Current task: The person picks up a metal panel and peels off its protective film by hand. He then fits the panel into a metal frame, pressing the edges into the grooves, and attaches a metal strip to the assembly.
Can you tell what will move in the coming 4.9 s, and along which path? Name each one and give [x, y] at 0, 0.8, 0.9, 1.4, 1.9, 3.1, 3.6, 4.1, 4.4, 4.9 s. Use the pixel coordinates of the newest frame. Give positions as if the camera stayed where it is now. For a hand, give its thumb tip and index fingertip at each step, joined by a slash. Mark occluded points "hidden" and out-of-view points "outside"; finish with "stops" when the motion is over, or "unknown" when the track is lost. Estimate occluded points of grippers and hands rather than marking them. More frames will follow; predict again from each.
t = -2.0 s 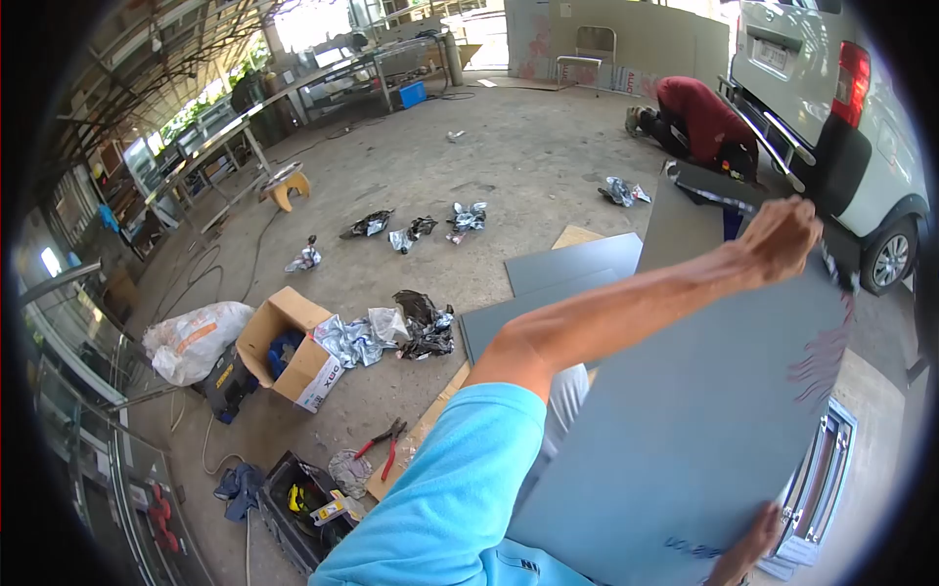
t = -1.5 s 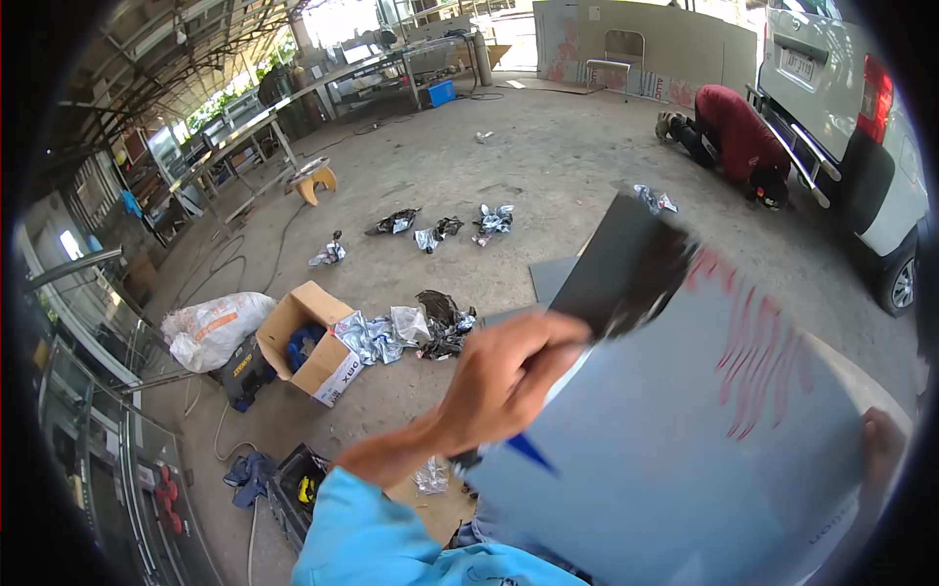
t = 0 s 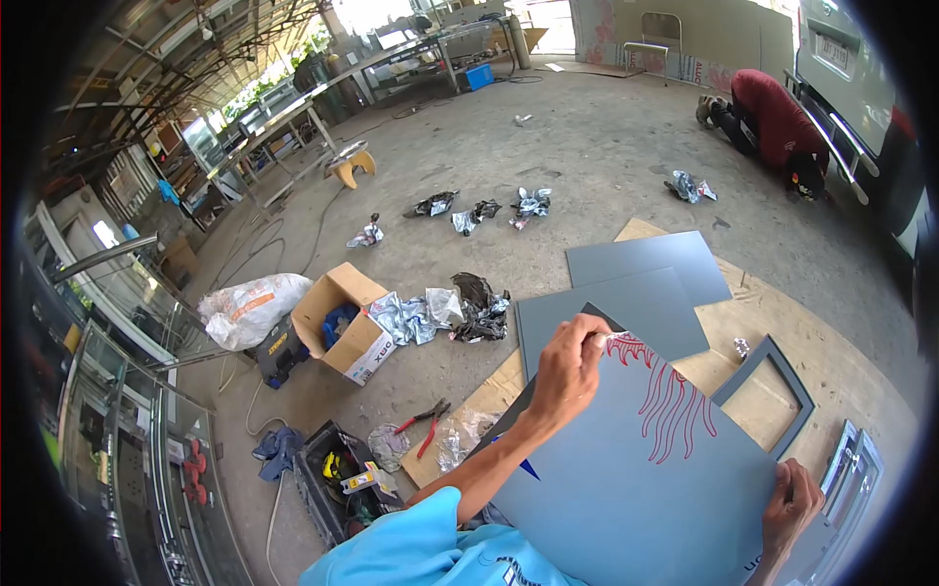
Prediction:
gray metal panel with protective film: [638, 476] [638, 477] [640, 478] [679, 478] [691, 501] [678, 497] [683, 500] [684, 501] [682, 496] [630, 488]
left hand: [603, 333]/[603, 333] [638, 354]/[628, 344] [641, 360]/[633, 350] [632, 354]/[626, 353] [650, 359]/[654, 333] [659, 399]/[646, 382] [675, 431]/[674, 377] [684, 430]/[679, 395] [690, 441]/[691, 402] [703, 452]/[697, 430]

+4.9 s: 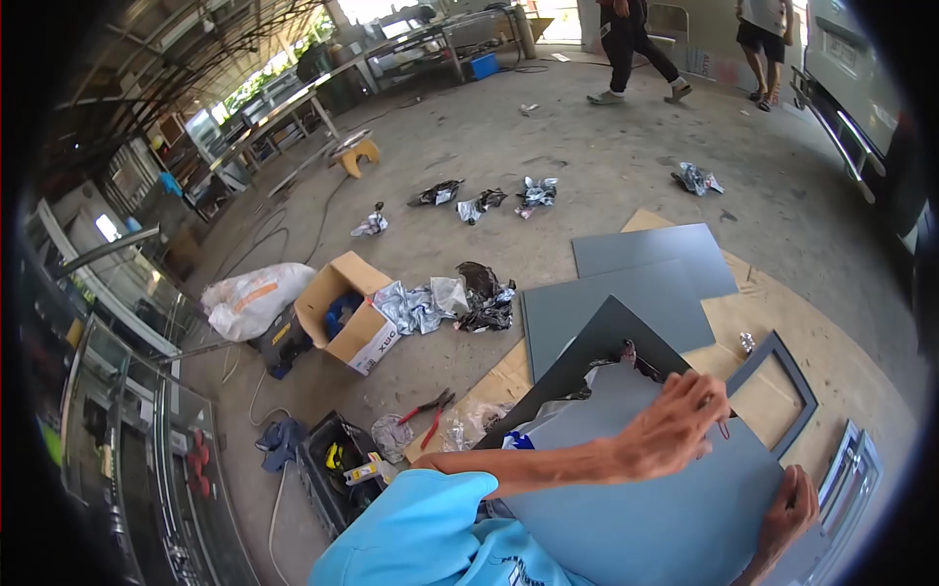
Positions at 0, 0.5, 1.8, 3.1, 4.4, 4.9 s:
left hand: [712, 447]/[706, 425] [726, 460]/[737, 429] [747, 474]/[756, 456] [765, 464]/[774, 447] [742, 492]/[749, 483] [741, 490]/[747, 481]
right hand: [791, 472]/[788, 475] [796, 469]/[793, 473] [790, 464]/[791, 465] [772, 497]/[776, 491] [767, 497]/[780, 489] [776, 496]/[790, 492]

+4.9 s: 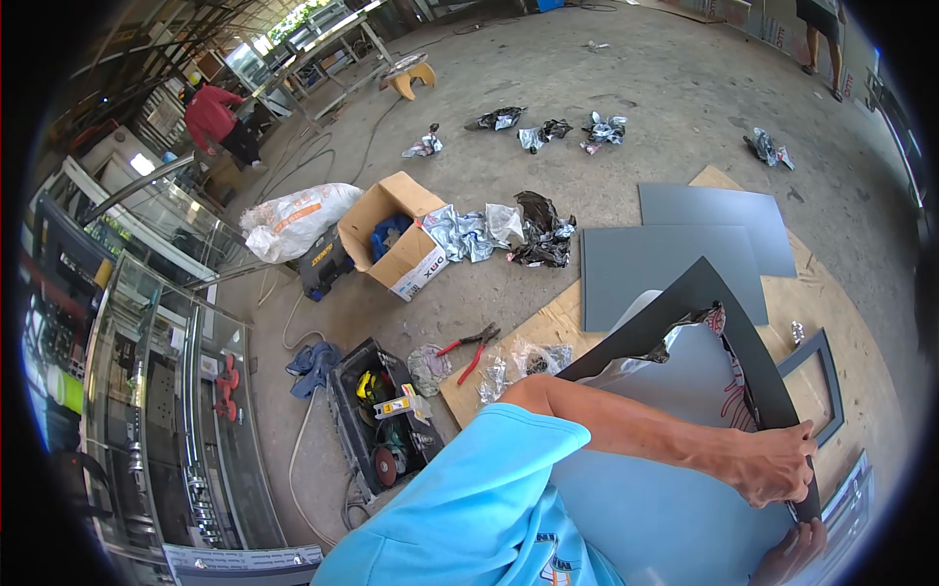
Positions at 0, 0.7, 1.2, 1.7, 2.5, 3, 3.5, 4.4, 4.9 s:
gray metal panel with protective film: [671, 472] [674, 475] [670, 474] [670, 473] [669, 474] [665, 478] [668, 477] [704, 456] [737, 439]
left hand: [775, 498]/[782, 490] [771, 502]/[780, 493] [766, 504]/[775, 496] [771, 503]/[779, 493] [769, 501]/[777, 495] [770, 506]/[779, 500] [768, 499]/[779, 492] [805, 446]/[821, 435] unknown
right hand: [804, 516]/[816, 516] [802, 516]/[811, 521] [810, 527]/[814, 529] [801, 538]/[810, 541] [785, 561]/[810, 557] outside/[807, 560] [787, 571]/[807, 570] outside unknown

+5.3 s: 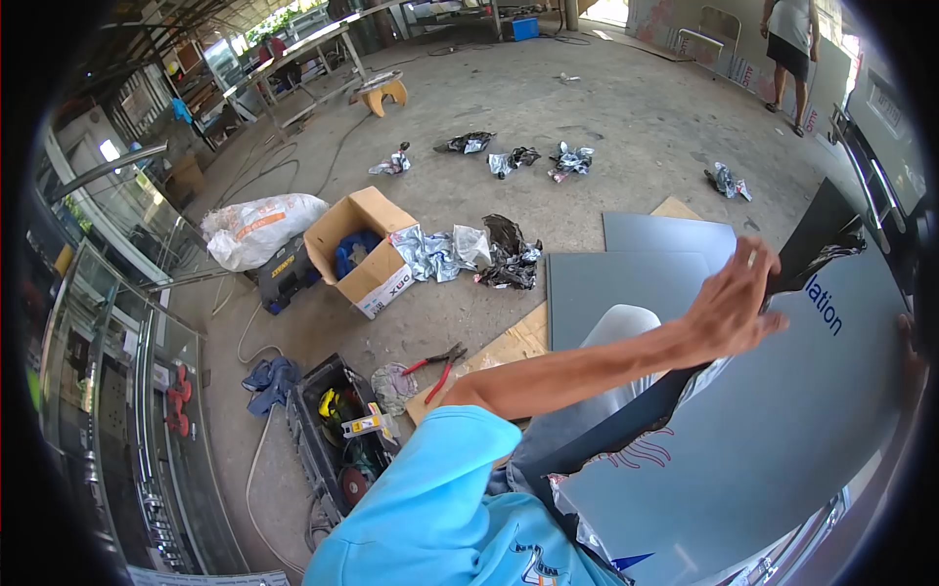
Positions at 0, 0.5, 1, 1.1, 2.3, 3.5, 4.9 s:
gray metal panel with protective film: [748, 410] [750, 422] [762, 427] [775, 424] [767, 416] [769, 404] [761, 420]
left hand: [779, 329]/[770, 270] [851, 269]/[845, 239] [876, 274]/[877, 263] [878, 286]/[880, 273] [817, 252]/[817, 239] [817, 261]/[811, 264] [841, 319]/[832, 293]
right hand: [898, 322]/[904, 320] [905, 343]/[902, 337] [899, 354]/[903, 354] [898, 359]/[897, 363] [838, 420]/[829, 411] [834, 415]/[820, 412] [826, 422]/[815, 415]

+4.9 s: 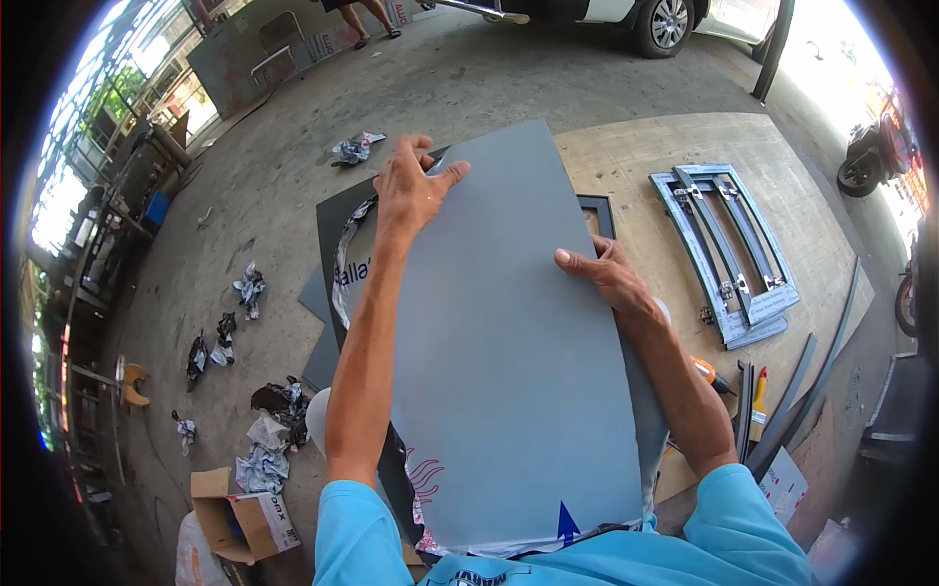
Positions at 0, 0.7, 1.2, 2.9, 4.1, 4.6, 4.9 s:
gray metal panel with protective film: [491, 344] [492, 347] [498, 350] [471, 368] [454, 454] [444, 458] [454, 440]
left hand: [462, 161]/[432, 156] [500, 151]/[467, 158] [527, 160]/[489, 154] [256, 135]/[253, 154] [390, 416]/[348, 410] [436, 415]/[383, 396] [438, 420]/[405, 423]
right hand: [556, 258]/[549, 254] [560, 254]/[551, 249] [562, 259]/[555, 254] [678, 146]/[703, 141] [588, 314]/[594, 293] [569, 320]/[580, 312] [566, 343]/[570, 325]

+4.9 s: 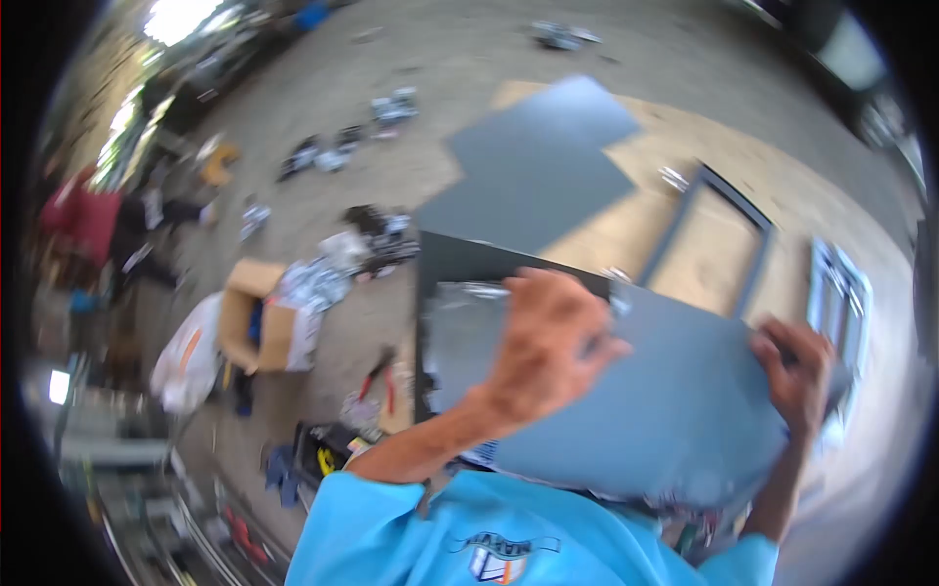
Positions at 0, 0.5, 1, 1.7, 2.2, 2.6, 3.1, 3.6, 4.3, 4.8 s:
gray metal panel with protective film: [616, 374] [654, 390] [637, 388] [644, 401] [652, 399] [660, 390] [702, 390] [729, 405] [746, 409] [728, 409]
left hand: [623, 345]/[594, 330] [631, 331]/[606, 306] [617, 322]/[610, 282] [640, 329]/[648, 307] [660, 331]/[663, 323] [654, 346]/[662, 338] [646, 350]/[643, 343] [656, 349]/[646, 341] [746, 356]/[744, 309] [753, 342]/[739, 328]
right hand: [757, 344]/[766, 330] [718, 331]/[720, 290] [634, 322]/[641, 291] [663, 356]/[650, 320] [686, 343]/[682, 308] [683, 363]/[685, 338] [693, 361]/[706, 331] [686, 365]/[701, 361] [841, 371]/[848, 368] [837, 373]/[839, 376]

